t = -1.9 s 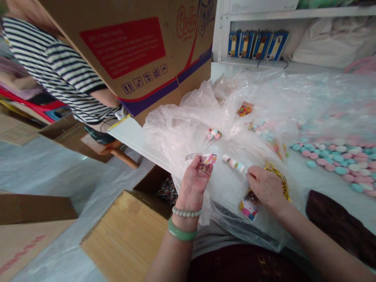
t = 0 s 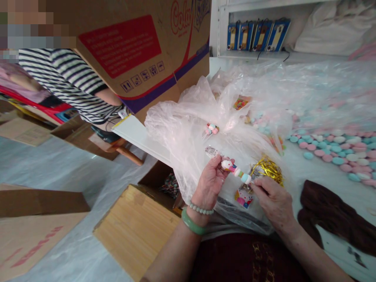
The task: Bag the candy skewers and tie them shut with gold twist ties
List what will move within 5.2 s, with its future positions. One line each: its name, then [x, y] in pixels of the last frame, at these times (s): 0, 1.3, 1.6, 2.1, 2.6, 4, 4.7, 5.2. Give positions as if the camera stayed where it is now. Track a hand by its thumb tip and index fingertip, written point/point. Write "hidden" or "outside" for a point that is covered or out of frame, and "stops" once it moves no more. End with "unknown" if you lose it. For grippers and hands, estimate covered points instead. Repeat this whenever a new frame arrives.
clear printed candy bag: [220, 158] [222, 156] [227, 156] [226, 156] [227, 157] [220, 158] [228, 155] [222, 157]
pastel marshmallow skewer: [236, 171] [237, 170] [237, 169] [236, 169] [236, 165] [223, 160] [229, 155] [223, 157]
left hand: [219, 156]/[222, 159] [230, 159]/[229, 159] [232, 160]/[235, 162] [226, 155]/[234, 161] [230, 158]/[239, 164] [227, 155]/[228, 158] [246, 169]/[244, 173] [232, 159]/[239, 163]
right hand: [252, 185]/[251, 189] [250, 186]/[248, 192] [246, 187]/[249, 192] [244, 185]/[247, 192] [242, 180]/[244, 185] [240, 179]/[242, 186] [247, 176]/[237, 168] [241, 177]/[236, 168]

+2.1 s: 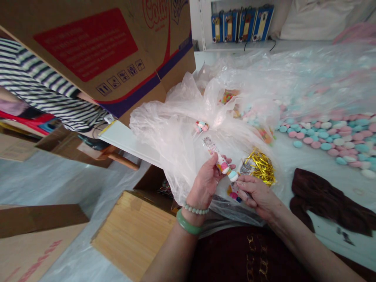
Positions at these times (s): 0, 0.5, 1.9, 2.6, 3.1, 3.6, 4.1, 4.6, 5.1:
clear printed candy bag: [216, 154] [217, 154] [210, 156] [218, 153] [212, 155] [219, 149] [242, 150] [227, 152] [230, 153]
pastel marshmallow skewer: [226, 166] [225, 162] [212, 158] [218, 153] [212, 155] [219, 149] [242, 150] [227, 152] [230, 153]
left hand: [216, 153]/[224, 158] [220, 155]/[229, 160] [216, 152]/[218, 155] [236, 165]/[235, 169] [222, 156]/[229, 159] [234, 159]/[236, 154] [233, 160]/[231, 170] [225, 161]/[225, 167] [227, 163]/[227, 167]
right hand: [234, 182]/[239, 188] [233, 176]/[235, 181] [230, 176]/[233, 182] [238, 171]/[228, 164] [231, 173]/[226, 165] [231, 160]/[233, 166] [239, 155]/[239, 155] [246, 171]/[246, 177] [243, 168]/[244, 172]

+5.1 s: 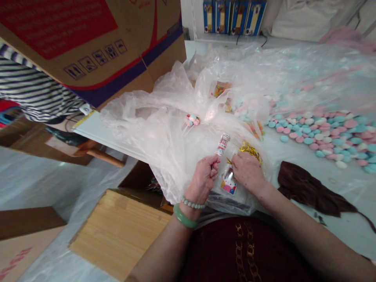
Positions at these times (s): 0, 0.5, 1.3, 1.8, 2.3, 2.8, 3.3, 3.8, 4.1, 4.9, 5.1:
clear printed candy bag: [222, 147] [233, 147] [232, 147] [230, 147] [256, 184] [243, 141] [197, 181] [123, 186] hidden hidden hidden
pastel marshmallow skewer: [222, 147] [233, 147] [232, 147] [230, 147] [256, 184] [243, 141] [198, 181] [123, 186] hidden hidden hidden
gold twist tie: [230, 162] [228, 160] [229, 160] [225, 160] [232, 181] [216, 139] [200, 179] [125, 181] hidden hidden hidden
blue, white and orange marshmallow skewer: hidden hidden hidden hidden hidden [191, 123] [191, 123] [191, 123] [189, 120] [218, 138] [226, 136]
clear printed candy bag: hidden hidden hidden hidden hidden hidden hidden [222, 182] [222, 182] [232, 169] [230, 168]
left hand: [218, 158]/[218, 162] [231, 157]/[227, 167] [231, 157]/[227, 167] [230, 156]/[226, 168] [236, 184]/[230, 188] [213, 140]/[214, 137] [198, 186]/[202, 182] [126, 183]/[126, 183] [143, 158]/[146, 155] [232, 181]/[224, 167] [227, 175]/[224, 175]

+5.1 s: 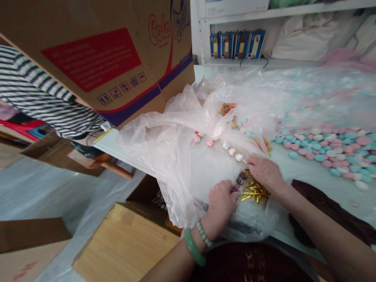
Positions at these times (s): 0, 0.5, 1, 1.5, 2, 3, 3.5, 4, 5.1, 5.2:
blue, white and orange marshmallow skewer: [233, 152] [231, 154] [228, 156] [223, 153] [234, 158] [227, 165] [221, 175] [224, 154] [226, 161] [230, 165]
clear printed candy bag: [238, 185] [220, 172] [209, 177] [210, 173] [219, 172] [197, 165] [191, 164] [209, 167] [211, 172] [206, 170]
left hand: [236, 192]/[232, 192] [218, 176]/[221, 175] [213, 178]/[214, 172] [217, 173]/[216, 172] [229, 172]/[226, 171] [196, 163]/[197, 163] [191, 161]/[192, 162] [208, 163]/[210, 162] [209, 167]/[210, 168] [205, 166]/[207, 167]
right hand: [251, 164]/[250, 170] [242, 168]/[246, 169] [246, 164]/[244, 170] [238, 173]/[242, 174] [229, 181]/[235, 187] [241, 181]/[237, 182] [237, 191]/[235, 194] [225, 177]/[223, 172] [229, 180]/[228, 186] [236, 181]/[231, 186]

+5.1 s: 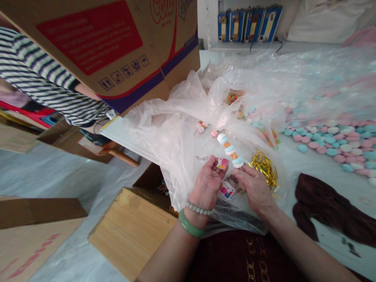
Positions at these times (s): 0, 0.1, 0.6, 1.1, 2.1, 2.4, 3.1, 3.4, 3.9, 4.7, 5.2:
blue, white and orange marshmallow skewer: [230, 150] [235, 155] [226, 169] [226, 171] [229, 168] [228, 170] [227, 169] [227, 165] [229, 147] [232, 151] [235, 152]
clear printed candy bag: [214, 162] [209, 160] [201, 157] [204, 155] [207, 155] [207, 153] [210, 152] [210, 148] [214, 124] [212, 132] [217, 133]
left hand: [212, 157]/[213, 158] [208, 156]/[210, 157] [200, 152]/[203, 153] [206, 150]/[209, 154] [216, 154]/[215, 155] [217, 154]/[220, 157] [218, 157]/[220, 159] [217, 151]/[222, 155] [225, 131]/[230, 135] [217, 123]/[222, 131] [228, 128]/[229, 136]
right hand: [233, 170]/[231, 176] [239, 172]/[234, 176] [239, 185]/[232, 181] [240, 186]/[236, 184] [241, 183]/[240, 189] [244, 183]/[242, 187] [237, 182]/[239, 189] [240, 180]/[236, 183] [237, 163]/[239, 167] [244, 167]/[247, 173] [246, 168]/[250, 174]

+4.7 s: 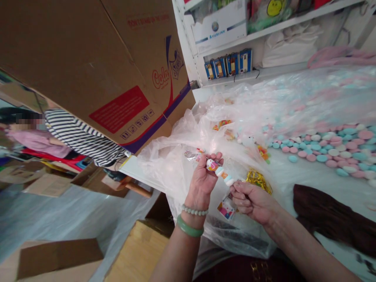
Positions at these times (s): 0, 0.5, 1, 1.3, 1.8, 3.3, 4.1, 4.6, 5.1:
blue, white and orange marshmallow skewer: [222, 172] [224, 173] [223, 175] [221, 178] [225, 177] [224, 179] [224, 179] [221, 179] [218, 176]
clear printed candy bag: [202, 160] [206, 160] [209, 159] [208, 162] [210, 161] [209, 168] [209, 168] [212, 169] [210, 166]
left hand: [206, 151]/[210, 158] [214, 155]/[217, 160] [216, 157]/[222, 163] [212, 159]/[218, 162] [215, 162]/[224, 167] [216, 166]/[225, 174] [215, 165]/[219, 170] [218, 169]/[223, 174] [215, 169]/[222, 173]
right hand: [233, 186]/[237, 192] [236, 186]/[240, 192] [231, 192]/[230, 199] [234, 192]/[231, 197] [234, 191]/[236, 195] [231, 193]/[234, 197] [231, 193]/[235, 197] [229, 193]/[231, 195] [228, 189]/[230, 194]

